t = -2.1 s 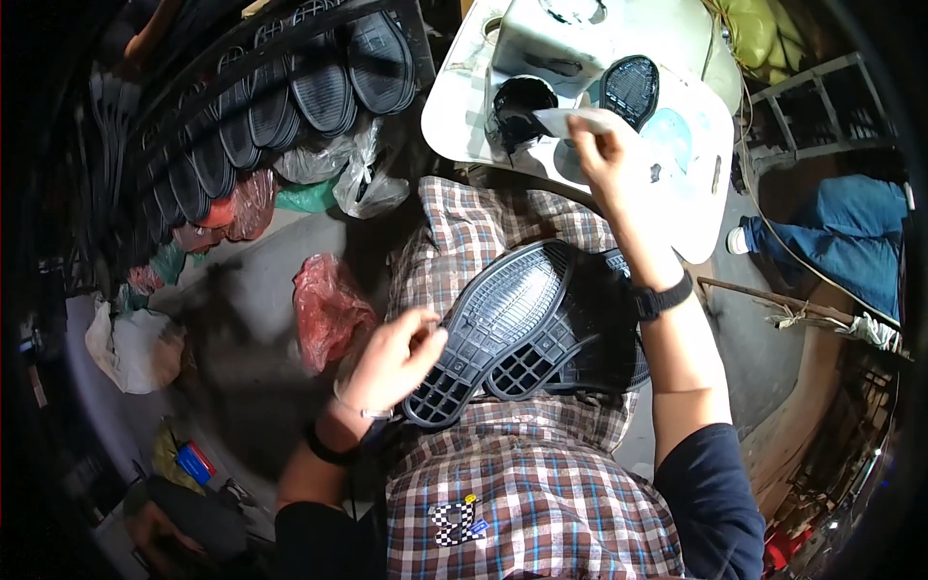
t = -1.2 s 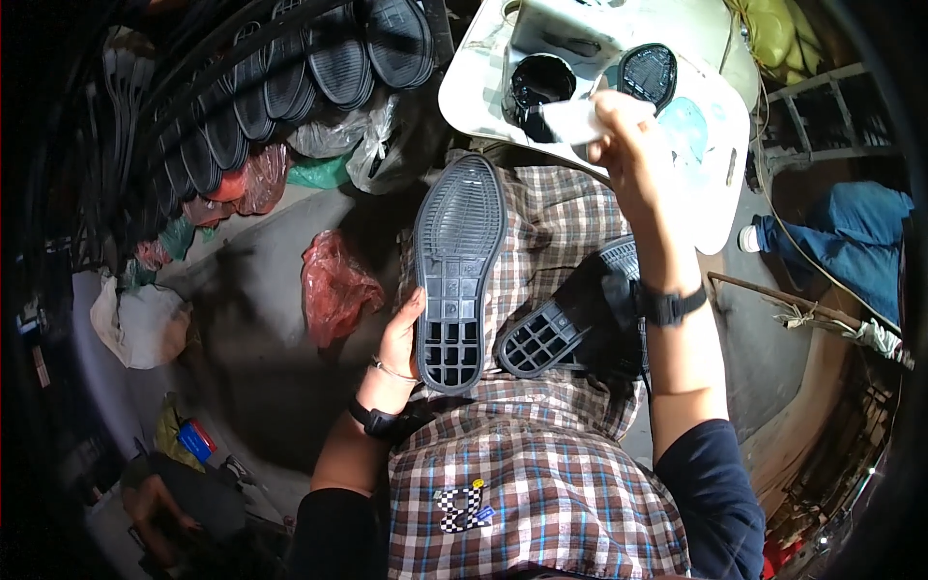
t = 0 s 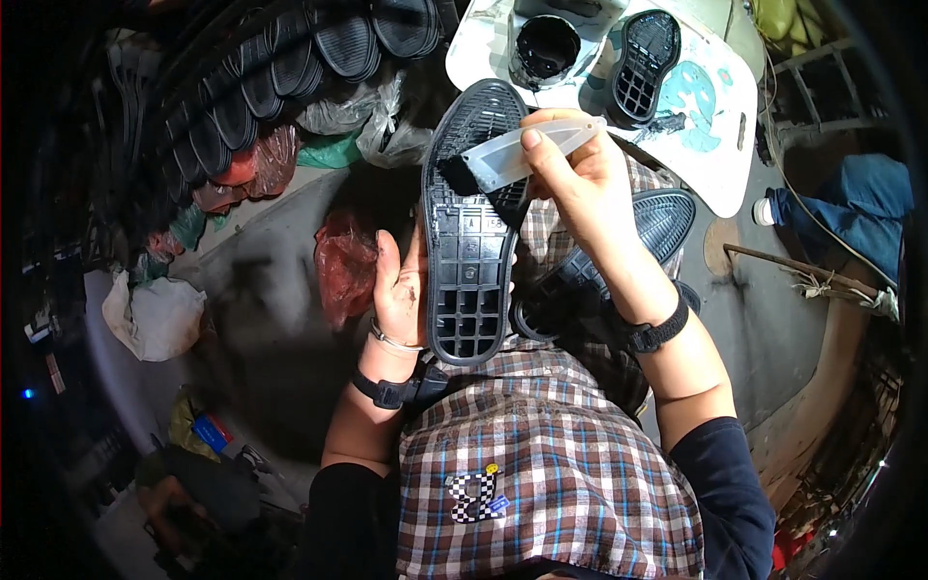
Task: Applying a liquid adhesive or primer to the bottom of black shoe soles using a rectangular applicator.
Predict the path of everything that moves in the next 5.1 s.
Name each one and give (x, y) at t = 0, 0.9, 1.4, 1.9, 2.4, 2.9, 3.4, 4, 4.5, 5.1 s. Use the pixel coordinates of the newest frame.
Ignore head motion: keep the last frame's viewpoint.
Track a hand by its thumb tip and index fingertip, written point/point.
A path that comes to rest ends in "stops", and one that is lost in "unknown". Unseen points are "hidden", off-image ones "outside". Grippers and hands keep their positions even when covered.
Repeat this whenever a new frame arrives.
translucent white glue brush: (510, 157) (495, 276) (489, 251) (524, 260) (491, 246) (500, 212) (503, 213) (524, 185) (537, 157) (574, 51)
black rubber shoe sole: (471, 220) (453, 193) (459, 193) (457, 215) (470, 283) (473, 280) (476, 281) (479, 283) (476, 278) (391, 227)
left hand: (375, 235)/(454, 198) (359, 193)/(429, 162) (364, 183)/(430, 153) (381, 191)/(460, 185) (412, 268)/(485, 267) (421, 273)/(493, 274) (426, 278)/(496, 280) (429, 279)/(497, 279) (425, 279)/(489, 275) (414, 260)/(406, 189)
right hand: (526, 145)/(524, 141) (494, 271)/(494, 254) (490, 245)/(489, 231) (530, 264)/(520, 235) (523, 259)/(486, 237) (525, 220)/(500, 199) (535, 224)/(500, 203) (550, 202)/(523, 179) (545, 163)/(543, 158) (573, 49)/(577, 47)

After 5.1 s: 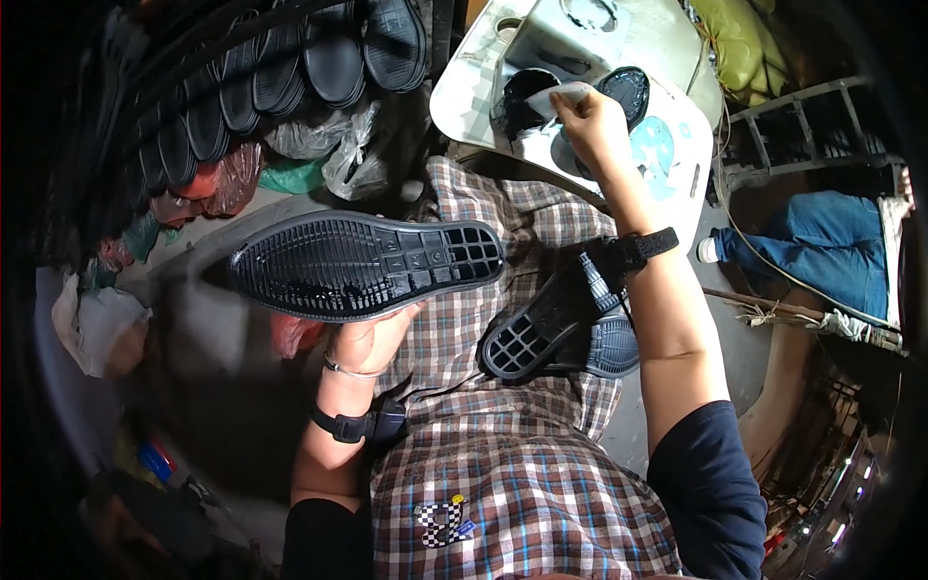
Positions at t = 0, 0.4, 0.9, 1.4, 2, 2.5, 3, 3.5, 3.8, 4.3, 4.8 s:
translucent white glue brush: (551, 101) (545, 151) (407, 338) (381, 396) (553, 133) (546, 130) (449, 298) (437, 314) (470, 274) (476, 245) (562, 130)
black rubber shoe sole: (368, 264) (388, 291) (402, 293) (409, 292) (410, 300) (414, 292) (412, 297) (410, 299) (406, 303) (395, 301) (403, 303)
left hand: (393, 299)/(384, 226) (345, 268)/(407, 231) (348, 261)/(423, 232) (357, 264)/(419, 239) (351, 265)/(411, 235) (355, 256)/(419, 227) (358, 263)/(418, 235) (357, 269)/(416, 238) (348, 275)/(406, 244) (330, 277)/(392, 250) (341, 282)/(398, 256)
right hand: (551, 100)/(554, 97) (570, 143)/(553, 141) (435, 350)/(413, 326) (415, 405)/(380, 386) (554, 138)/(556, 129) (562, 121)/(548, 129) (469, 316)/(449, 286) (463, 329)/(442, 300) (483, 294)/(464, 264) (499, 270)/(470, 243) (563, 136)/(563, 131)

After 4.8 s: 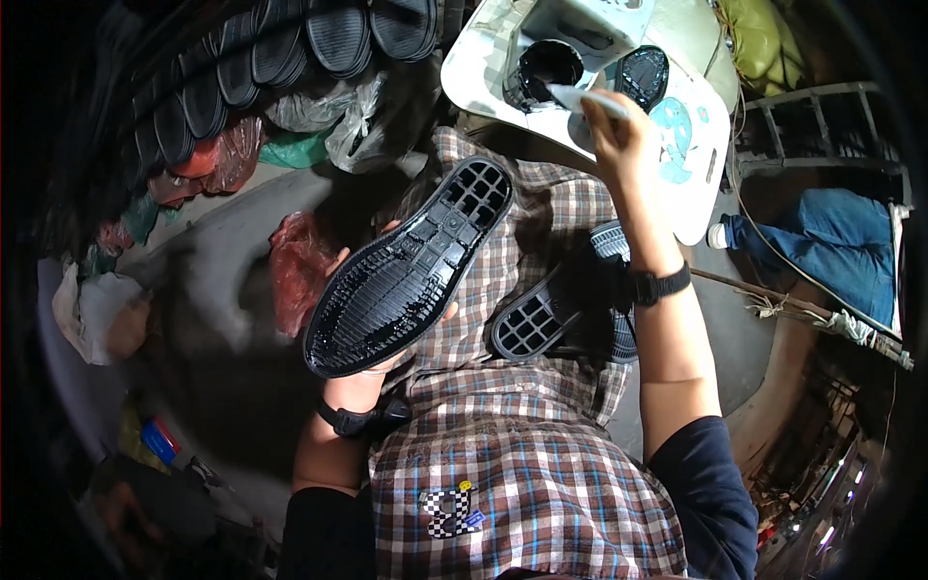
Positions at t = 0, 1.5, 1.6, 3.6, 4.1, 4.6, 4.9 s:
translucent white glue brush: (580, 100) (498, 194) (499, 192) (474, 262) (413, 388) (504, 295) (593, 282)
black rubber shoe sole: (407, 274) (402, 277) (402, 278) (418, 289) (428, 279) (412, 279) (483, 232)
left hand: (343, 252)/(403, 224) (332, 267)/(403, 227) (333, 268)/(403, 227) (407, 279)/(424, 236) (377, 242)/(430, 214) (453, 278)/(452, 220) (441, 197)/(492, 194)
right hand: (581, 106)/(580, 101) (525, 222)/(495, 187) (529, 215)/(498, 179) (487, 270)/(464, 252) (436, 391)/(409, 381) (525, 314)/(520, 293) (631, 280)/(592, 267)

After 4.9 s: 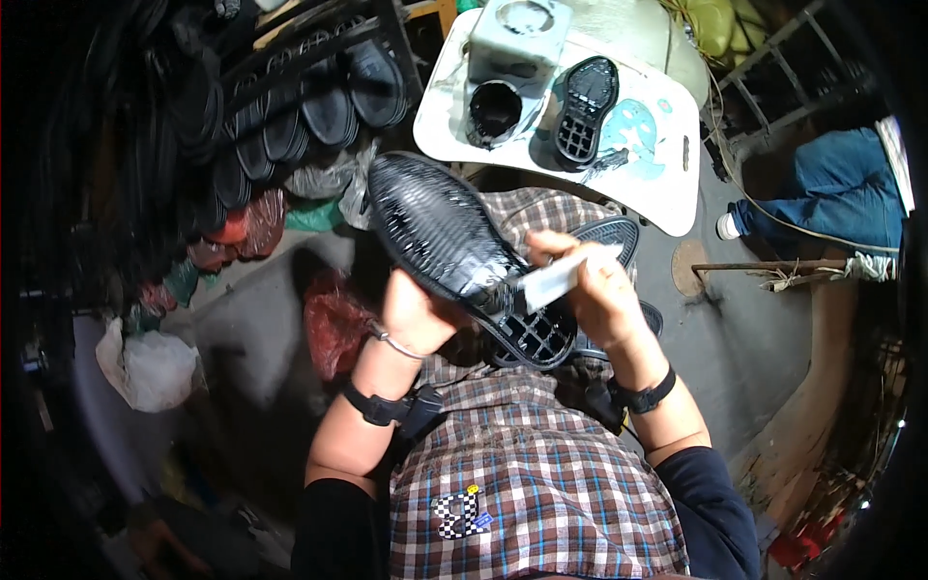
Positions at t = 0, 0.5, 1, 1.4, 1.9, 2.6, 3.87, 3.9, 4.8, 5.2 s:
translucent white glue brush: (557, 277) (625, 155) (620, 118) (641, 191) (617, 164) (573, 174) (384, 251) (391, 254) (375, 279) (388, 275)
black rubber shoe sole: (464, 257) (587, 154) (578, 98) stops
black rubber shoe sole: (576, 275) (576, 275) (576, 275) (550, 288) (432, 284) (451, 313) (461, 293) stops
left hand: (424, 233)/(465, 223) (551, 95)/(600, 120) (520, 139)/(510, 132) (508, 323)/(499, 278) (394, 315)/(421, 281) (439, 327)/(448, 303) (410, 169)/(402, 173) (412, 166)/(404, 170) (419, 157)/(415, 154) (336, 188)/(334, 178)
right hand: (590, 267)/(555, 265) (654, 167)/(645, 146) (642, 124)/(627, 121) (666, 202)/(654, 188) (649, 174)/(631, 164) (605, 179)/(589, 188) (424, 229)/(400, 234) (420, 233)/(396, 237) (402, 266)/(376, 274) (416, 256)/(384, 264)

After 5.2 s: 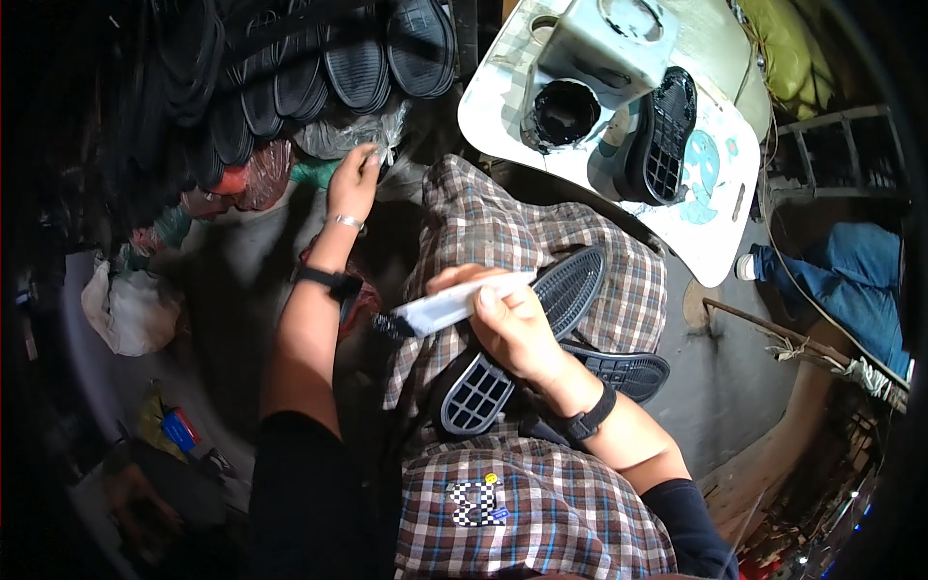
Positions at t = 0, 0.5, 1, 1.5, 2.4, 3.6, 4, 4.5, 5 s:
translucent white glue brush: (450, 306) (617, 144) (589, 117) (541, 236) (490, 273) (495, 288) (476, 363) (494, 338) (462, 328)
black rubber shoe sole: (523, 338) (509, 324) (449, 309) (455, 315) (456, 331) (463, 306) (448, 303) (450, 305) (439, 359)
left hand: (375, 157)/(374, 146) (477, 333)/(472, 302) (406, 322)/(448, 302) (425, 330)/(456, 313) (425, 350)/(440, 308) (376, 282)/(444, 258) (366, 274)/(430, 248) (385, 269)/(456, 266) (380, 332)/(451, 329)
right hand: (488, 295)/(444, 289) (627, 149)/(621, 145) (590, 118)/(592, 111) (557, 222)/(547, 213) (501, 259)/(493, 255) (508, 276)/(501, 266) (484, 356)/(481, 344) (509, 324)/(500, 311) (494, 336)/(458, 321)

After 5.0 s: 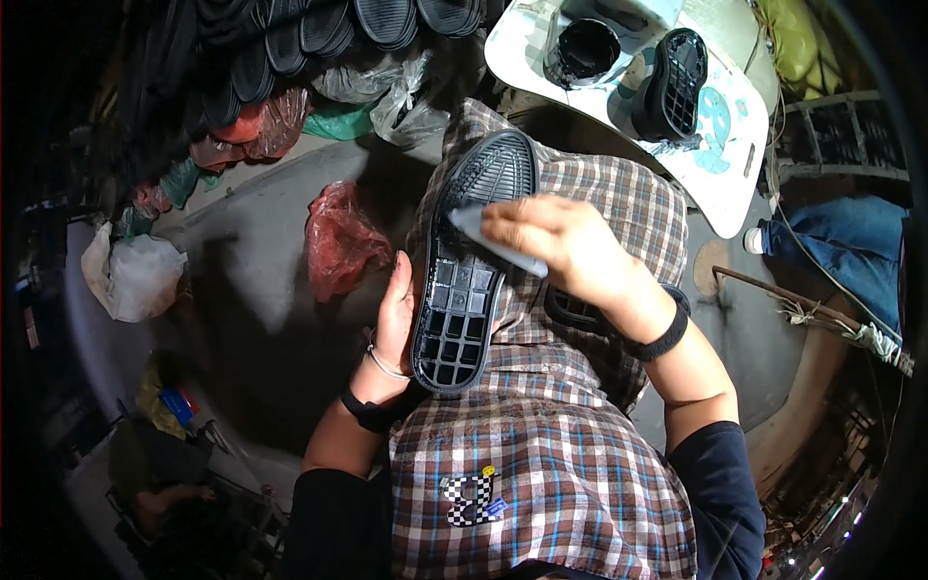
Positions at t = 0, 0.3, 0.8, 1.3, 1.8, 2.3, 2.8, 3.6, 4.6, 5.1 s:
translucent white glue brush: (490, 238) (498, 216) (526, 160) (527, 161) (533, 154) (528, 150) (626, 74) (583, 110) (512, 168) (604, 62)
black rubber shoe sole: (468, 261) (470, 261) (477, 263) (482, 260) (484, 262) (485, 262) (471, 231) (431, 228) (437, 247) (447, 233)
left hand: (398, 252)/(474, 252) (405, 258)/(476, 261) (419, 258)/(486, 259) (429, 265)/(488, 264) (433, 271)/(489, 269) (434, 269)/(491, 268) (418, 256)/(477, 243) (380, 199)/(443, 170) (373, 207)/(447, 179) (382, 196)/(452, 170)
right hand: (523, 250)/(488, 226) (531, 225)/(492, 203) (556, 184)/(525, 152) (556, 183)/(528, 152) (563, 177)/(538, 146) (553, 168)/(535, 149) (626, 74)/(628, 70) (597, 108)/(584, 103) (530, 193)/(514, 156) (608, 61)/(611, 61)

